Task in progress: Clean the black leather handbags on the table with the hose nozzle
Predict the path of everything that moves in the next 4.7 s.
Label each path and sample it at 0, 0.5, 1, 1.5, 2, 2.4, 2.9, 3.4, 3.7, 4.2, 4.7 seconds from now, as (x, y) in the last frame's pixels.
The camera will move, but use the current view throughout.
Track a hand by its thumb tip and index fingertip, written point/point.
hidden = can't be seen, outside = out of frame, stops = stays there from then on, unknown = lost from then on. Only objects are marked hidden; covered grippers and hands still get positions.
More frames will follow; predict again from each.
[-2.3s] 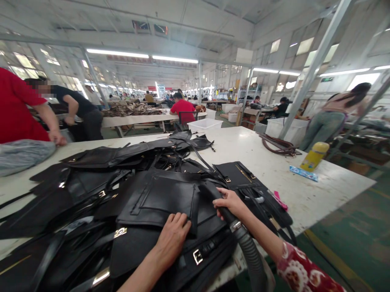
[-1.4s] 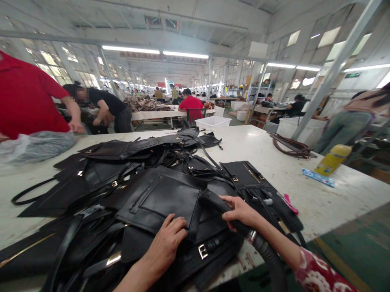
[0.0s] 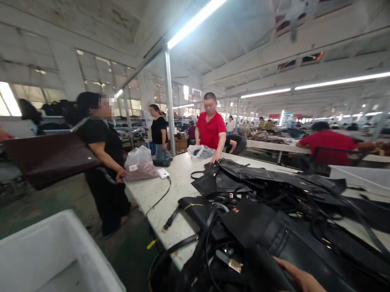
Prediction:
black leather handbag panel: hidden (295, 246) (289, 250) (294, 250) (293, 248) (297, 247) (293, 246) (306, 242) (308, 242) (303, 243) (296, 239)

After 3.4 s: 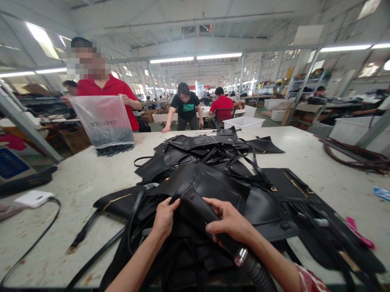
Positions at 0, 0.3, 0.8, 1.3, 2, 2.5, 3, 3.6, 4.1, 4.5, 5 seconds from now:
black nozzle with ribbed hose: (213, 221) (212, 210) (210, 218) (215, 206) (216, 230) (216, 230) (205, 227) (204, 217) (195, 233) (199, 217) (211, 211)
black leather handbag panel: (196, 187) (197, 186) (195, 189) (191, 189) (196, 191) (197, 191) (196, 192) (192, 192) (193, 193) (195, 192) (181, 195)
left hand: (183, 200)/(181, 195) (180, 203)/(181, 198) (179, 210)/(180, 203) (174, 209)/(176, 204) (177, 205)/(176, 205) (179, 203)/(177, 205) (176, 204)/(177, 206) (169, 205)/(175, 206) (170, 206)/(176, 206) (169, 206)/(175, 205) (156, 195)/(158, 194)
right hand: (209, 230)/(203, 199) (209, 213)/(204, 191) (207, 227)/(195, 206) (209, 211)/(204, 191) (211, 237)/(208, 207) (213, 243)/(208, 209) (201, 237)/(195, 206) (198, 222)/(199, 197) (194, 248)/(188, 214) (191, 224)/(193, 195) (205, 220)/(207, 192)

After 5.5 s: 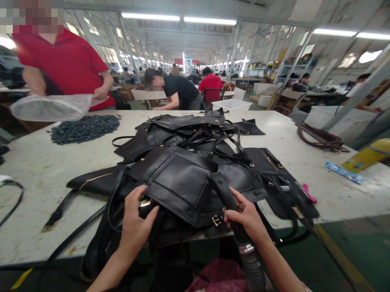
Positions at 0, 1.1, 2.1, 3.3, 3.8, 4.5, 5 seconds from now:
black nozzle with ribbed hose: (229, 205) (199, 209) (210, 207) hidden hidden (227, 219) (226, 221)
black leather handbag panel: (171, 177) (170, 168) (156, 167) (187, 109) (169, 134) stops
black leather handbag panel: (239, 181) (239, 181) (239, 181) (239, 181) (201, 164) (194, 173) (179, 183)
left hand: (158, 205)/(150, 188) (173, 187)/(173, 183) (128, 185)/(131, 176) (192, 98)/(190, 88) (161, 175)/(153, 163) (150, 186)/(148, 181) (126, 196)/(118, 190)
right hand: (226, 212)/(228, 188) (201, 236)/(199, 194) (213, 233)/(211, 195) unknown

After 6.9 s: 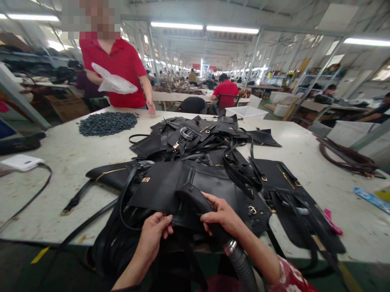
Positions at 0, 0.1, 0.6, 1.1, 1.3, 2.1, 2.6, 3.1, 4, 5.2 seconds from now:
black nozzle with ribbed hose: (206, 211) (210, 210) (213, 239) (191, 253) (189, 237) (201, 238) (215, 215) (196, 200) (181, 189) (188, 203)
black leather handbag panel: (186, 191) (184, 194) (185, 196) (188, 198) (189, 195) (188, 194) (177, 211) (169, 212) (164, 208) (165, 221)
left hand: (174, 215)/(171, 220) (167, 217)/(167, 220) (165, 222)/(166, 215) (166, 219)/(171, 215) (167, 219)/(171, 219) (168, 218)/(171, 216) (155, 240)/(159, 238) (143, 261)/(146, 263) (170, 185)/(172, 181) (168, 193)/(171, 192)
right hand: (204, 220)/(198, 194) (207, 218)/(204, 192) (214, 264)/(208, 218) (197, 286)/(189, 231) (191, 263)/(187, 214) (200, 263)/(193, 217) (209, 221)/(205, 195) (191, 207)/(190, 184) (176, 195)/(184, 181) (179, 209)/(187, 187)

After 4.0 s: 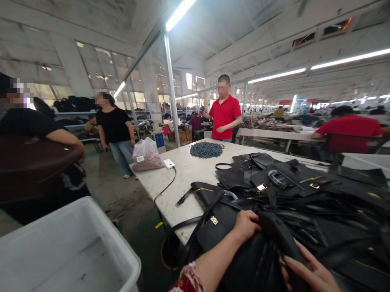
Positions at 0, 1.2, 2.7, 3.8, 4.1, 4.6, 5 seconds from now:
black nozzle with ribbed hose: (286, 245) (299, 275) (300, 271) outside outside outside outside
black leather handbag panel: (253, 251) (256, 271) (261, 279) (260, 258) (263, 260) (260, 261) (257, 259)
left hand: (261, 228)/(263, 225) (261, 237)/(264, 239) (268, 253)/(267, 232) outside/(343, 287) (341, 287)/(357, 275) (356, 277)/(355, 279) (358, 274)/(362, 279)
right hand: (287, 251)/(286, 236) (289, 274)/(292, 247) (290, 262)/(294, 240) outside outside outside outside

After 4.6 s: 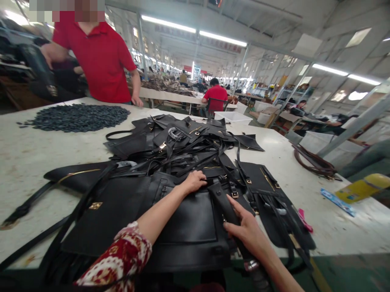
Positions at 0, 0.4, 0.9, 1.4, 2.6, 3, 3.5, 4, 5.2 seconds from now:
black nozzle with ribbed hose: (229, 214) (225, 210) (233, 195) (254, 209) (232, 193) (257, 225) (253, 242) (252, 267) (265, 272)
black leather handbag panel: (152, 217) (150, 218) (150, 217) (150, 216) (149, 216) (154, 203) (149, 208) (151, 210) (152, 213)
left hand: (205, 184)/(205, 185) (206, 182)/(207, 183) (208, 182)/(209, 182) (208, 172)/(203, 175) (203, 178)/(206, 169) (202, 180)/(205, 172) (210, 226)/(217, 229) (214, 241)/(215, 265) (209, 255)/(207, 279)
right hand: (228, 223)/(227, 195) (224, 219)/(222, 191) (226, 197)/(233, 176) (249, 218)/(256, 192) (231, 197)/(230, 178) (254, 240)/(254, 203) (253, 271)/(246, 218) (255, 290)/(232, 234) outside/(249, 244)

